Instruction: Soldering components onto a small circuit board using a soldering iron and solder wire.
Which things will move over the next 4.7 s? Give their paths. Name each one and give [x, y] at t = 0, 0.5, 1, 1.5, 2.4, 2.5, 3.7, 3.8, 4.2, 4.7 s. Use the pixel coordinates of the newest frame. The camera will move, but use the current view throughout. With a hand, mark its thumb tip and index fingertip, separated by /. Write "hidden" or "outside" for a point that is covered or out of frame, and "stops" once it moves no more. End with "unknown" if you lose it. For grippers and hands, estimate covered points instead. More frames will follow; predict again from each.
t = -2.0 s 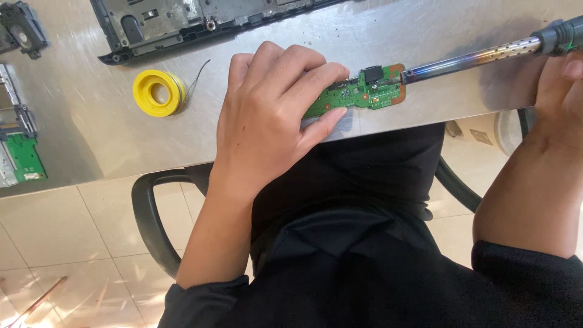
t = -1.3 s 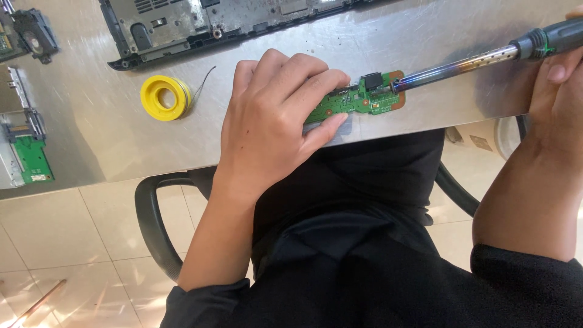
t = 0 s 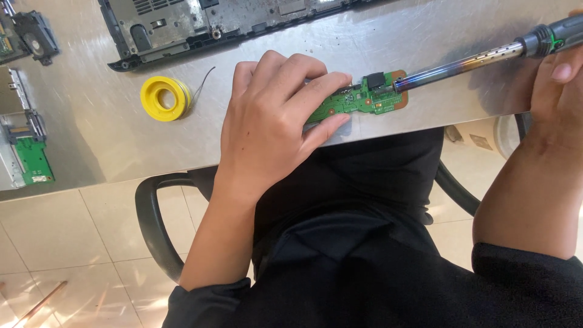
right hand: outside/[562, 66] outside/[563, 66] outside/[562, 71] outside/[565, 66] outside/[564, 72] outside/[568, 71] outside/[566, 67] outside/[566, 66] outside/[572, 79] outside/[574, 74]

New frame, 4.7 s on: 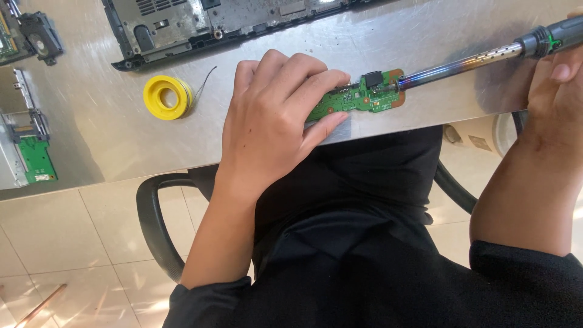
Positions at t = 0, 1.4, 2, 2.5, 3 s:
small green circuit board with ports: [347, 97] [346, 100] [345, 78] [323, 66] [282, 78]
soldering iron: [504, 52] [500, 56] [529, 35] [528, 25] [530, 21]
left hand: [344, 107]/[343, 76] [346, 110]/[343, 77] [322, 97]/[330, 80] [321, 102]/[329, 102] [284, 81]/[274, 69]
right hand: outside/[567, 76] outside/[565, 80] outside outside outside

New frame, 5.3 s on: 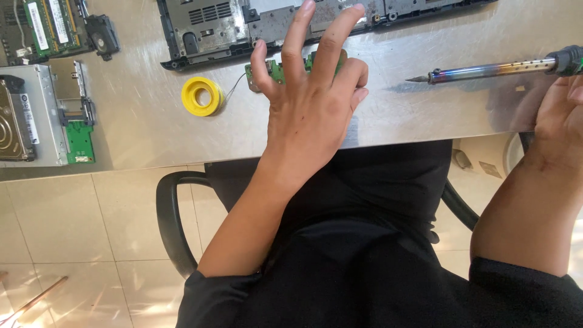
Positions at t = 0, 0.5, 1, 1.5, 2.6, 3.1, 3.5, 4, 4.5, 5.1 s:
soldering iron: [533, 66] [524, 76] [528, 76] [525, 76] hidden hidden hidden [481, 92] stops
left hand: [366, 81]/[354, 84] [354, 75]/[348, 88] [362, 85]/[350, 83] [357, 77]/[349, 87] [343, 94]/[342, 89] [337, 91]/[337, 92] [337, 90]/[339, 90] [337, 95]/[339, 89] [335, 99]/[331, 92] [346, 100]/[344, 86]

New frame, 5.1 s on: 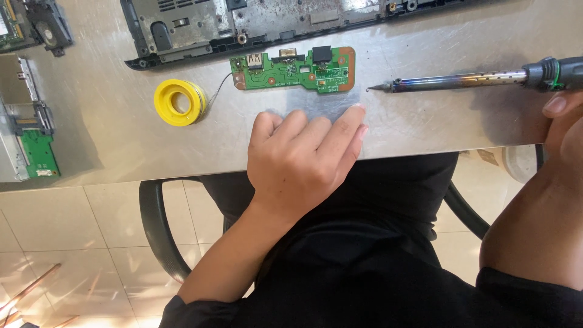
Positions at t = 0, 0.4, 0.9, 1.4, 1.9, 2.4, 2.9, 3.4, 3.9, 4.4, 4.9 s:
soldering iron: [504, 79] [502, 71] [497, 82] [548, 36] [557, 22] [558, 20] [560, 11] [556, 4] outside outside outside
left hand: [354, 116]/[353, 99] [346, 117]/[336, 133] [344, 116]/[334, 137] [346, 118]/[346, 114] [346, 120]/[342, 107] [352, 125]/[345, 119] [361, 155]/[345, 137] [344, 157]/[332, 153] [338, 156]/[327, 160] [335, 156]/[326, 157] [336, 150]/[332, 156]
right hand: [579, 84]/[556, 117] outside/[554, 105] outside/[555, 103] [538, 77]/[528, 64] [563, 72]/[556, 61] [581, 70]/[571, 63] outside outside outside outside outside

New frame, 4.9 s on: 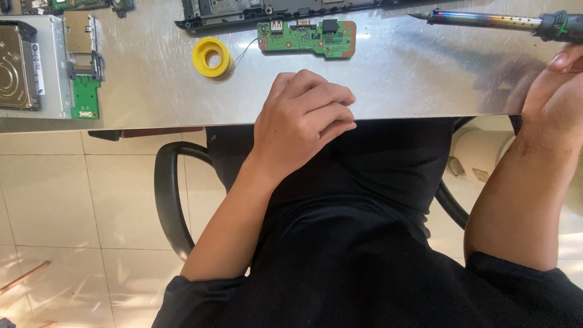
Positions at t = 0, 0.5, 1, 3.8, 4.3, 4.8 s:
small green circuit board with ports: [306, 38] [306, 38] [307, 55] [371, 74] [369, 76] [369, 79]
soldering iron: [523, 23] [517, 30] hidden [500, 113] [498, 106] [494, 98]
left hand: [353, 114]/[350, 116] [343, 110]/[319, 108] [312, 69]/[289, 71] [376, 86]/[379, 55] [373, 89]/[378, 54] [373, 95]/[382, 42]

